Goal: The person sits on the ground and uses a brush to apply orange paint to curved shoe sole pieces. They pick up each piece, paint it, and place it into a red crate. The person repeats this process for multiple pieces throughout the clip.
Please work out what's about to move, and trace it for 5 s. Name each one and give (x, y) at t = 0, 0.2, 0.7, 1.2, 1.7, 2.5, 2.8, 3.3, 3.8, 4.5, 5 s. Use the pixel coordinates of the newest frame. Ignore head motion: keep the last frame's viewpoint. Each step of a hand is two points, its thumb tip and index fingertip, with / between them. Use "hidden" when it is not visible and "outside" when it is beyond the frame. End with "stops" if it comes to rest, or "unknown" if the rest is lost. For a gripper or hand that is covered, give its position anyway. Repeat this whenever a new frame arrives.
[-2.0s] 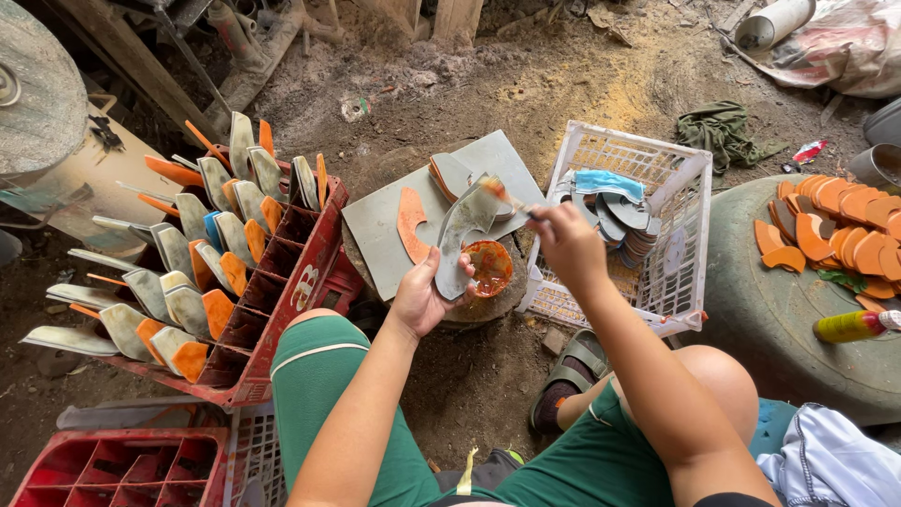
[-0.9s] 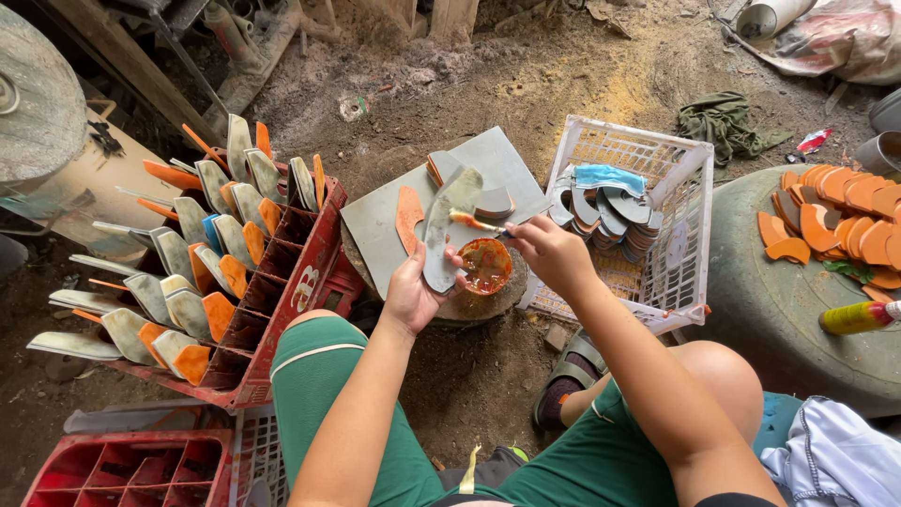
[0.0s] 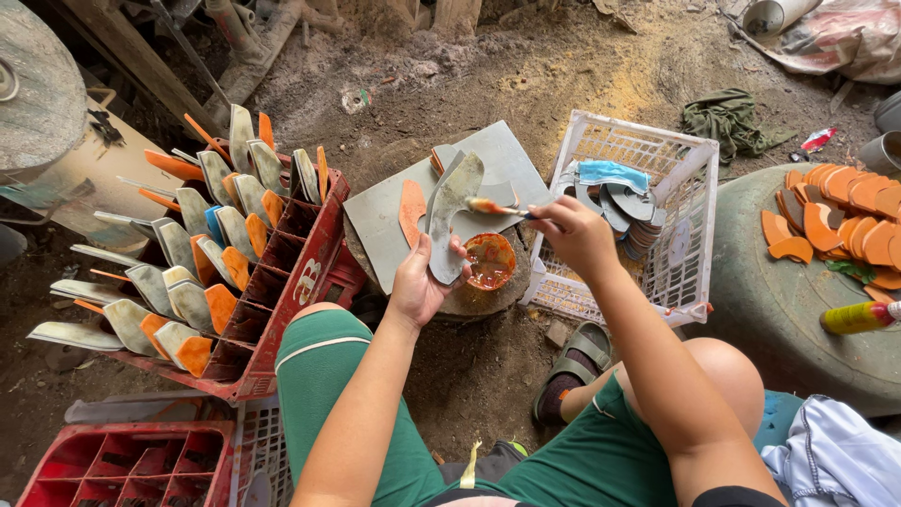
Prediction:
small glue-coated brush: (512, 211) (505, 218) (507, 212) (548, 180) (543, 182) (542, 183) (540, 188) (532, 187) (521, 250) (518, 251) (495, 258)
gray curved sole piece: (443, 214) (447, 216) (433, 209) (487, 188) (503, 238) (502, 248) (501, 250) (505, 252) (463, 218) (461, 223) (471, 222)
left hand: (421, 233)/(449, 232) (423, 236)/(450, 233) (429, 235)/(450, 220) (433, 246)/(428, 231) (455, 249)/(484, 208) (460, 264)/(477, 228) (458, 269)/(476, 234) (463, 275)/(482, 242) (436, 256)/(434, 224) (440, 262)/(435, 232) (444, 259)/(441, 238)
right hand: (530, 224)/(532, 214) (524, 230)/(525, 224) (498, 236)/(492, 250) (524, 212)/(527, 222) (532, 218)/(531, 224) (533, 224)/(523, 204) (526, 245)/(518, 208) (540, 243)/(519, 217) (542, 260)/(534, 247) (538, 264)/(533, 254) (515, 270)/(511, 254)

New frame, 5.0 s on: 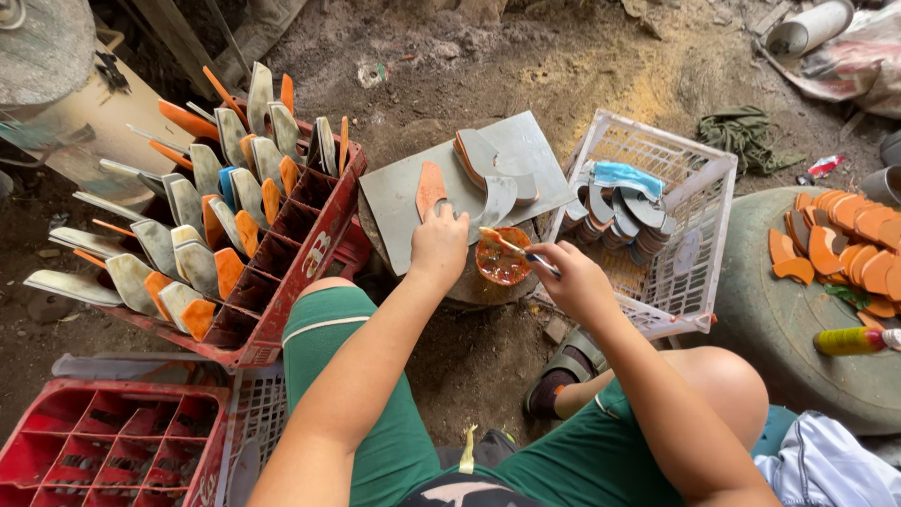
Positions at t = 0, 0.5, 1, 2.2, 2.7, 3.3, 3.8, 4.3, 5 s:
small glue-coated brush: (517, 251) (530, 218) (543, 236) (519, 275) (540, 252) (540, 223) (542, 215) (532, 227) (533, 230)
gray curved sole piece: (491, 211) (494, 214) (480, 213) (480, 210) (477, 207) (494, 213) (501, 225) (500, 235) (494, 226)
left hand: (460, 247)/(459, 225) (455, 238)/(464, 220) (448, 245)/(448, 228) (441, 239)/(447, 222) (444, 241)/(445, 222) (456, 248)/(465, 220) (454, 241)/(468, 224) (456, 242)/(475, 224) (449, 249)/(465, 222)
right hand: (536, 265)/(533, 248) (538, 243)/(537, 237) (559, 251)/(558, 243) (529, 287)/(533, 279) (552, 265)/(553, 254) (557, 245)/(558, 239) stops

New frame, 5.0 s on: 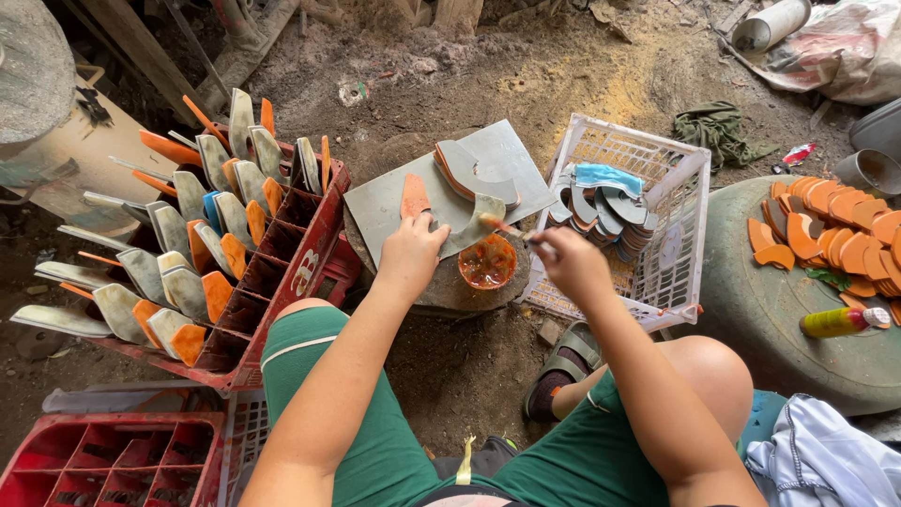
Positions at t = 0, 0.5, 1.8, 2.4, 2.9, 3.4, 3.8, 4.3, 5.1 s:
small glue-coated brush: (512, 231) (540, 210) (508, 254) (518, 253) (552, 208) (502, 240) (485, 251) (515, 231) (485, 252)
gray curved sole piece: (474, 230) (474, 231) (461, 215) (443, 203) (436, 240) (453, 249) (460, 255) (456, 257) (463, 260)
left hand: (432, 255)/(446, 228) (430, 246)/(445, 230) (432, 262)/(438, 224) (452, 252)/(437, 224) (416, 248)/(450, 239) (437, 254)/(465, 251) (441, 258)/(472, 259) (440, 265)/(471, 262) (448, 264)/(473, 265)
right hand: (536, 244)/(539, 238) (546, 233)/(550, 226) (520, 265)/(525, 258) (528, 261)/(539, 258) (568, 240)/(564, 235) (517, 259)/(520, 248) (509, 255)/(514, 252) (523, 248)/(525, 241) (517, 249)/(518, 245)

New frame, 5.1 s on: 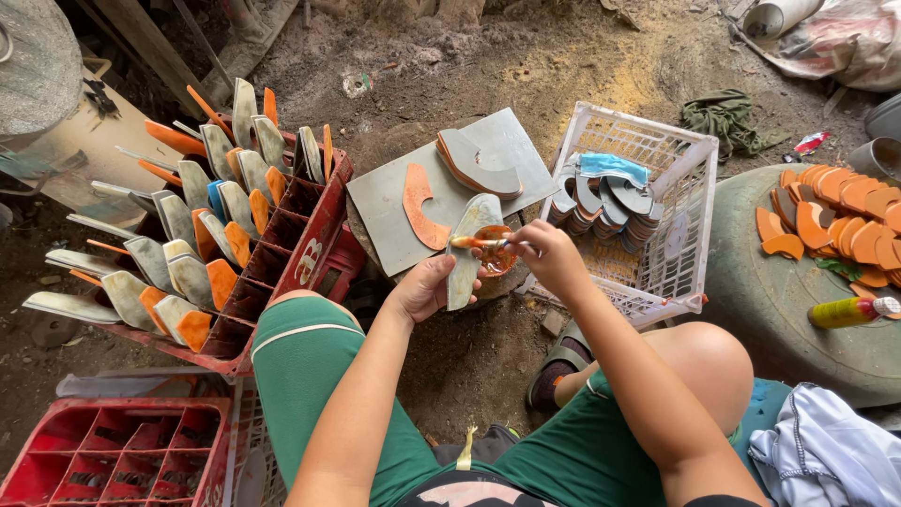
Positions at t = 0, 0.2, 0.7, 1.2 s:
small glue-coated brush: (487, 244) (511, 218) (501, 220) (506, 257)
gray curved sole piece: (465, 251) (459, 248) (448, 239) (443, 242)
left hand: (449, 254)/(475, 256) (448, 258)/(475, 253) (434, 251)/(464, 244) (435, 257)/(458, 247)
right hand: (519, 241)/(519, 237) (516, 236)/(521, 234) (508, 242)/(513, 238) (527, 265)/(528, 260)

